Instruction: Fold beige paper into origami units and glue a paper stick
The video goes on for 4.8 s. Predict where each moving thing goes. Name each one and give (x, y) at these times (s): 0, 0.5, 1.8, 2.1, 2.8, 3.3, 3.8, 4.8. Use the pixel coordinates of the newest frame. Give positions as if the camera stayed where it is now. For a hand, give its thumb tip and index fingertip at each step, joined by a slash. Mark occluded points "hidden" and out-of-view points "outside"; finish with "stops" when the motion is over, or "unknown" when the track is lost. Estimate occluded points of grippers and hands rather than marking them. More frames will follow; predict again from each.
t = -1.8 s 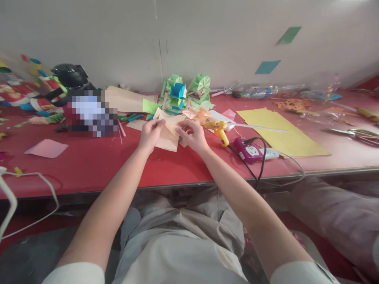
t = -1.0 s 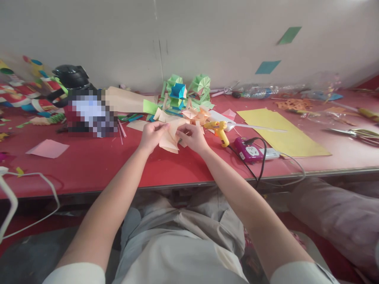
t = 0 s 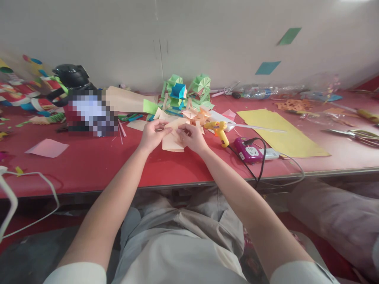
folded beige paper: (174, 134) (171, 134) (177, 134) (176, 134) (174, 127) (172, 124) (172, 122) (177, 122)
left hand: (174, 128)/(169, 125) (168, 123)/(165, 123) (175, 132)/(170, 125) (174, 132)/(169, 126) (170, 126)/(167, 119) (171, 131)/(167, 124) (168, 131)/(167, 122) (165, 120)/(158, 115)
right hand: (177, 130)/(177, 132) (173, 137)/(176, 128) (177, 128)/(181, 133) (178, 128)/(180, 133) (183, 129)/(177, 126) (177, 134)/(174, 132) (180, 133)/(177, 131) (183, 125)/(184, 123)

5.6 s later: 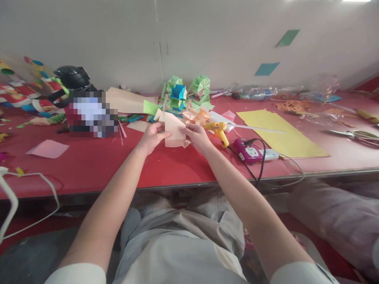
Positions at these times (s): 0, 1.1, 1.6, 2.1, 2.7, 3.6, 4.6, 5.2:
folded beige paper: (174, 130) (171, 137) (172, 139) stops
left hand: (174, 133)/(172, 126) (167, 125)/(168, 128) (177, 130)/(175, 130) (178, 133)/(177, 132) (176, 133)/(178, 133) (174, 133)/(175, 132) (171, 130)/(172, 133) (175, 132)/(174, 132)

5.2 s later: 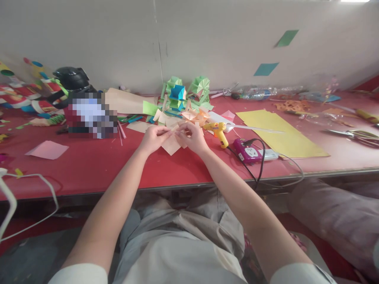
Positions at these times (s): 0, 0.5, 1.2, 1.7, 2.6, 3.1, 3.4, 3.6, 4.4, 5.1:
left hand: (174, 132)/(173, 133) (169, 129)/(171, 129) (169, 128)/(170, 125) (171, 130)/(169, 125) (172, 130)/(169, 126) (173, 134)/(171, 132) (177, 134)/(175, 130) (176, 133)/(174, 130) (174, 131)/(170, 129) (173, 129)/(168, 128)
right hand: (175, 132)/(179, 133) (180, 125)/(179, 131) (183, 123)/(180, 129) (182, 123)/(182, 130) (181, 125)/(183, 132) (183, 127)/(186, 134) (181, 128)/(183, 134) (181, 128)/(182, 133) (182, 122)/(182, 130) (185, 118)/(184, 131)

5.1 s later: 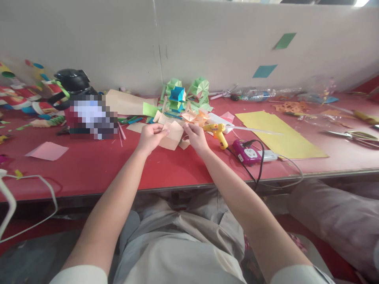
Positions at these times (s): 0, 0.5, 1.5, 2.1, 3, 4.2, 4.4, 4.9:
folded beige paper: (172, 135) (173, 138) (172, 136) (172, 140) (172, 142) (173, 140) (168, 137) (177, 128)
left hand: (173, 130)/(168, 129) (175, 132)/(173, 130) (175, 132)/(171, 130) (177, 132)/(173, 134) (176, 134)/(173, 137) (174, 133)/(172, 133) (167, 129)/(166, 129) (170, 129)/(169, 125)
right hand: (185, 120)/(184, 133) (175, 131)/(179, 137) (177, 129)/(181, 135) (174, 133)/(181, 138) (175, 131)/(181, 137) (179, 126)/(180, 129) (169, 144)/(170, 129) (178, 129)/(176, 124)

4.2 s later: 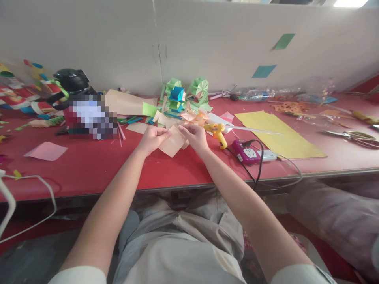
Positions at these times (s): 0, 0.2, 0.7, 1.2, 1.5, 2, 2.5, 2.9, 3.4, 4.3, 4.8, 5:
folded beige paper: (172, 140) (167, 137) (177, 128) (175, 130) (175, 131) (174, 132) (173, 131) (174, 131) (172, 130) (172, 131) (173, 133) (175, 133)
left hand: (173, 133)/(172, 133) (167, 129)/(165, 129) (170, 129)/(169, 125) (172, 135)/(169, 131) (170, 134)/(167, 128) (170, 135)/(164, 125) (169, 134)/(163, 125) (169, 134)/(164, 125) (169, 132)/(166, 128) (167, 130)/(167, 128) (170, 132)/(171, 130) (171, 133)/(172, 131)
right hand: (179, 126)/(180, 129) (169, 144)/(170, 129) (178, 129)/(176, 124) (180, 129)/(182, 130) (182, 129)/(186, 127) (182, 129)/(188, 130) (182, 127)/(183, 131) (182, 129)/(185, 131) (175, 134)/(171, 130) (177, 136)/(169, 133) (175, 134)/(172, 133) (175, 134)/(173, 134)

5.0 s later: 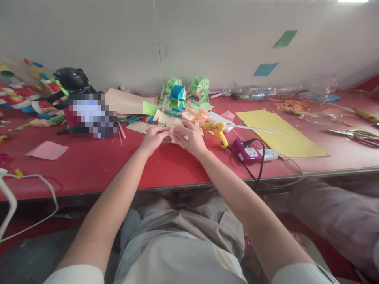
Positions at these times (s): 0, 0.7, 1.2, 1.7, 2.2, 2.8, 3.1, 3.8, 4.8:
left hand: (171, 132)/(173, 130) (175, 136)/(177, 131) (177, 137)/(176, 130) (177, 135)/(177, 130) (173, 131)/(175, 131) (168, 127)/(171, 126) (173, 132)/(170, 120) (172, 134)/(168, 127) (172, 135)/(171, 128)
right hand: (175, 133)/(173, 133) (175, 134)/(176, 134) (173, 135)/(175, 133) (176, 133)/(175, 133) (175, 132)/(180, 131) (174, 142)/(175, 135) (179, 134)/(177, 132) (177, 133)/(178, 134) (173, 139)/(173, 136)

